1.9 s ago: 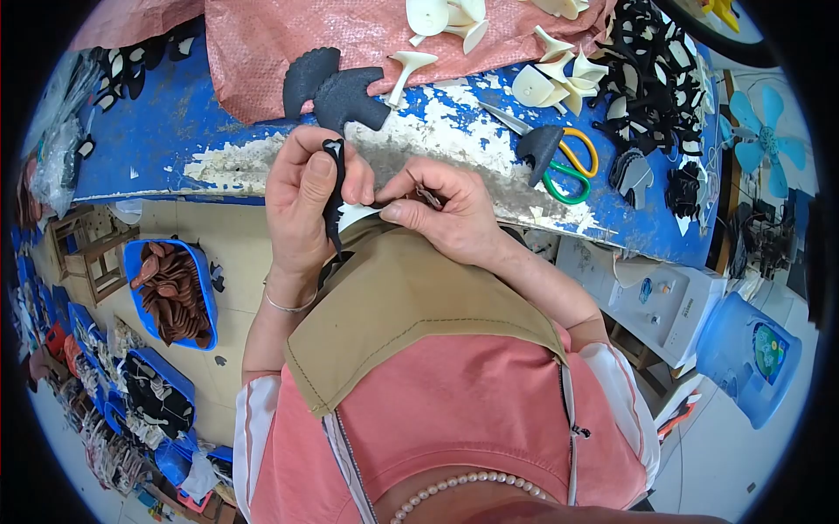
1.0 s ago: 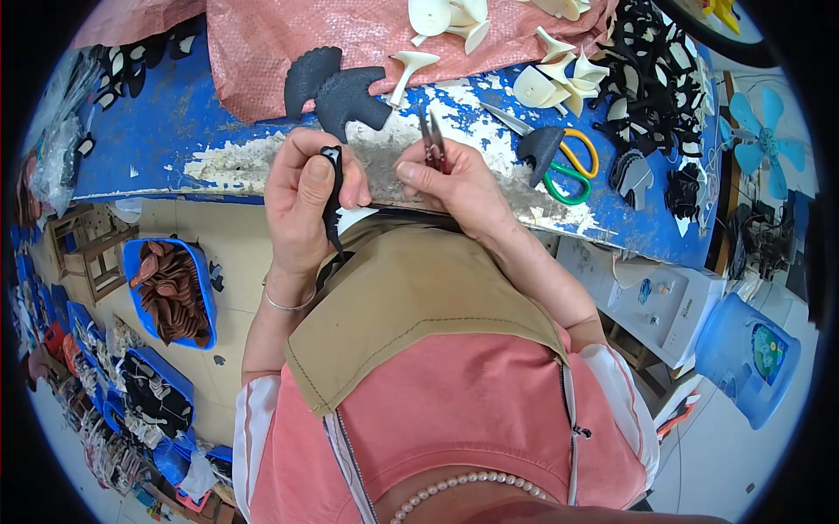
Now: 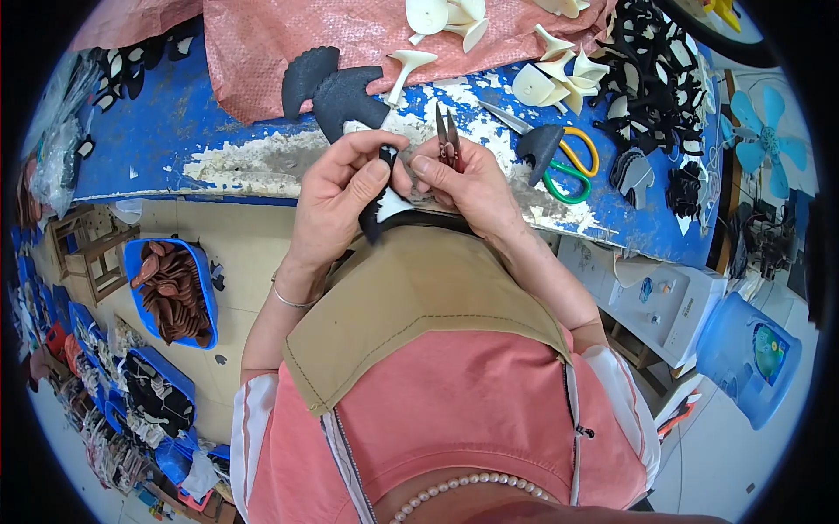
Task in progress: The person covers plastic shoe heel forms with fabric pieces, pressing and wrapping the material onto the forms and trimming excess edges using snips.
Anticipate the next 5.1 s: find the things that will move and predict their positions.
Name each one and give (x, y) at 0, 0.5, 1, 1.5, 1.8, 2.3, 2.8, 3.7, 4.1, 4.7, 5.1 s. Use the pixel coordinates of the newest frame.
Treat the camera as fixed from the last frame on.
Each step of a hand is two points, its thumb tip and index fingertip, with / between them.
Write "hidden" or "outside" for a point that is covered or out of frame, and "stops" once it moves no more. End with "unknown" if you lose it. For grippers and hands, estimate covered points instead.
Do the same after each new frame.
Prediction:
white heel form wrapped in black fabric: (385, 194) (383, 187) (398, 204) (404, 197) (378, 156) (419, 162) (396, 169) (408, 160) (362, 182) (437, 145) (449, 136)
red thread snips: (448, 141) (455, 196) (462, 207) (467, 196) (464, 184) (488, 157) (474, 161) (481, 152) (446, 165) (502, 137) (501, 118)
left hand: (385, 161)/(401, 144) (346, 135)/(382, 127) (349, 154)/(383, 144) (287, 187)/(339, 133) (301, 279)/(388, 191) (411, 43)/outside (444, 1)/outside outside (351, 3)/outside (444, 15)/outside (404, 129)/outside
right hand: (417, 166)/(414, 162) (404, 219)/(405, 189) (411, 217)/(415, 197) (417, 206)/(417, 190) (415, 198)/(416, 181) (440, 171)/(443, 150) (435, 169)/(438, 148) (437, 164)/(439, 143) (406, 181)/(409, 159) (463, 150)/(467, 132) (477, 146)/(474, 118)

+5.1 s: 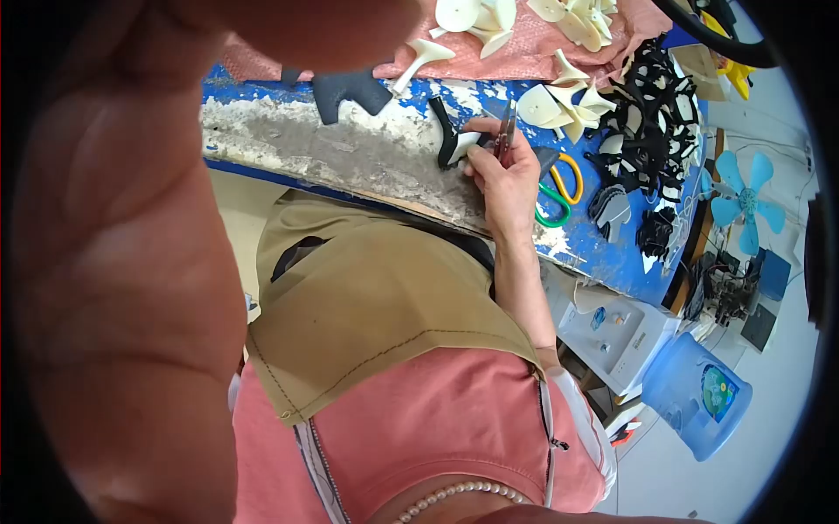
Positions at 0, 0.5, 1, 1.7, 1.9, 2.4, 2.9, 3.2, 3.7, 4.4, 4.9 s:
white heel form wrapped in black fabric: (454, 141) (470, 144) (470, 144) (470, 144) (470, 144) (461, 121) (470, 84) (465, 87) (470, 78) (480, 109) (496, 121)
red thread snips: (505, 135) (504, 152) (496, 148) (511, 149) (508, 149) (518, 127) (505, 96) stops
left hand: (492, 134)/(620, 34) (501, 128)/(672, 30) (540, 143)/(700, 54) (411, 119)/(432, 56) (431, 148)/(440, 109) (446, 122)/(452, 97) (426, 79)/(426, 63) (440, 97)/(437, 70) (443, 86)/(436, 61) (439, 100)/(451, 95) (462, 175)/(484, 103)
right hand: (472, 157)/(474, 128) (489, 154)/(508, 125) (477, 153)/(495, 122) (490, 151)/(497, 128) (485, 155)/(489, 132) (500, 140)/(512, 116) (491, 117)/(467, 125) (480, 101)/(454, 123) (448, 107)/(430, 133) (465, 141)/(461, 170) (475, 150)/(469, 182)

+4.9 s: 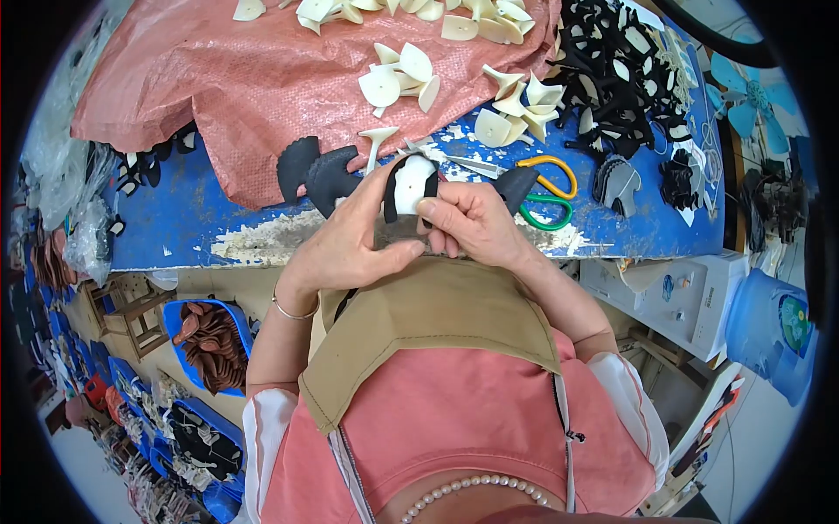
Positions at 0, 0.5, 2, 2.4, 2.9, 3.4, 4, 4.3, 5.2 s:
white heel form wrapped in black fabric: (412, 186) (430, 254) (433, 269) (420, 259) (422, 260) (423, 259) (439, 258) (441, 245) (451, 209)
left hand: (414, 234)/(412, 167) (463, 276)/(447, 234) (459, 272)/(454, 263) (448, 258)/(430, 263) (449, 261)/(430, 265) (449, 261)/(432, 264) (461, 261)/(447, 264) (465, 245)/(451, 249) (421, 214)/(418, 218)
right hand: (422, 207)/(429, 233) (443, 181)/(413, 196) (460, 262)/(439, 245) (513, 282)/(497, 275) (540, 263)/(524, 258) (542, 258)/(535, 257) (556, 259)/(551, 258) (548, 277)/(539, 272) (458, 229)/(458, 194)

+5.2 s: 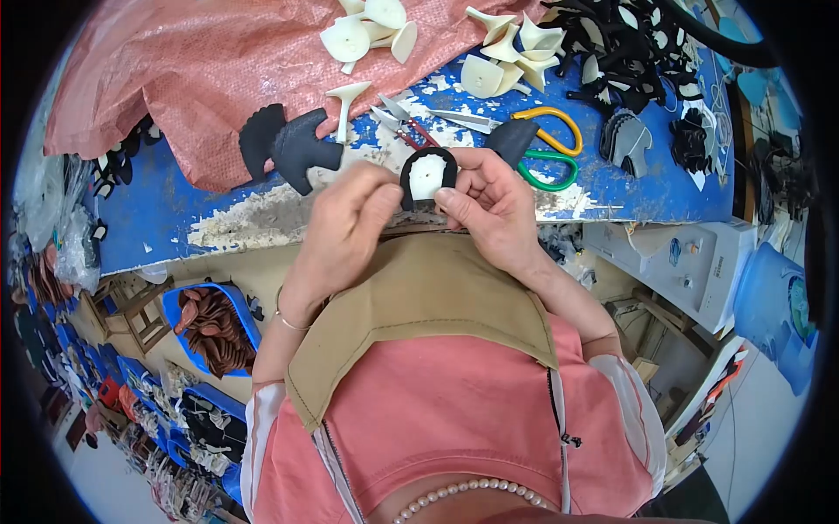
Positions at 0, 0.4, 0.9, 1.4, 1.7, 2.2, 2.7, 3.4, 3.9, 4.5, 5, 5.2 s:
white heel form wrapped in black fabric: (427, 177) (425, 186) (433, 165) (428, 168) (421, 161) (426, 169) (424, 171) (392, 177) (378, 183) stops
scissors with yellow and green handles: (522, 141) (522, 141) (522, 141) (522, 141) (522, 141) (522, 141) (522, 141) (522, 141) (522, 141) (512, 136) (580, 139) (506, 131)
dark grey fabric piece: (510, 140) (510, 140) (510, 140) (510, 140) (510, 140) (510, 140) (510, 140) (510, 140) (493, 143) (455, 147) stops
left hand: (393, 185)/(390, 189) (410, 203)/(408, 227) (367, 187)/(377, 168) (389, 200)/(386, 175) (401, 204)/(390, 189) (414, 211)/(407, 202) (414, 211)/(404, 201) (369, 204)/(361, 185) (376, 207)/(371, 192) (373, 199)/(370, 185) stops
right hand: (441, 198)/(439, 157) (436, 197)/(429, 161) (439, 171)/(420, 159) (457, 163)/(448, 138) (433, 179)/(437, 134) (436, 172)/(434, 136) (436, 169)/(433, 128) (461, 185)/(459, 143) (506, 159)/(512, 131) (532, 171)/(534, 127) (555, 163)/(551, 87) (475, 144)/(457, 79)

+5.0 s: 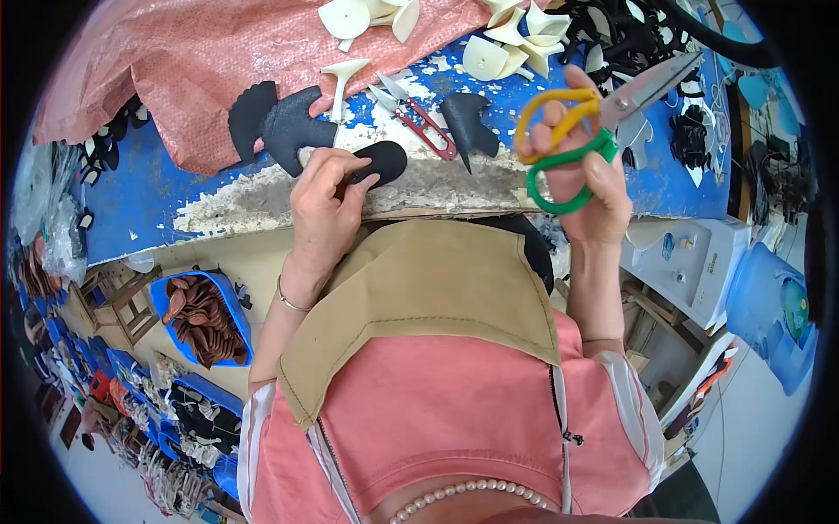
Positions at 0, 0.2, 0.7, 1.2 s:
scissors with yellow and green handles: (594, 126) (517, 112) (422, 103) (507, 126)
right hand: (569, 147)/(565, 72) (486, 123)/(469, 56) (408, 129)/(383, 73) (439, 151)/(425, 88)

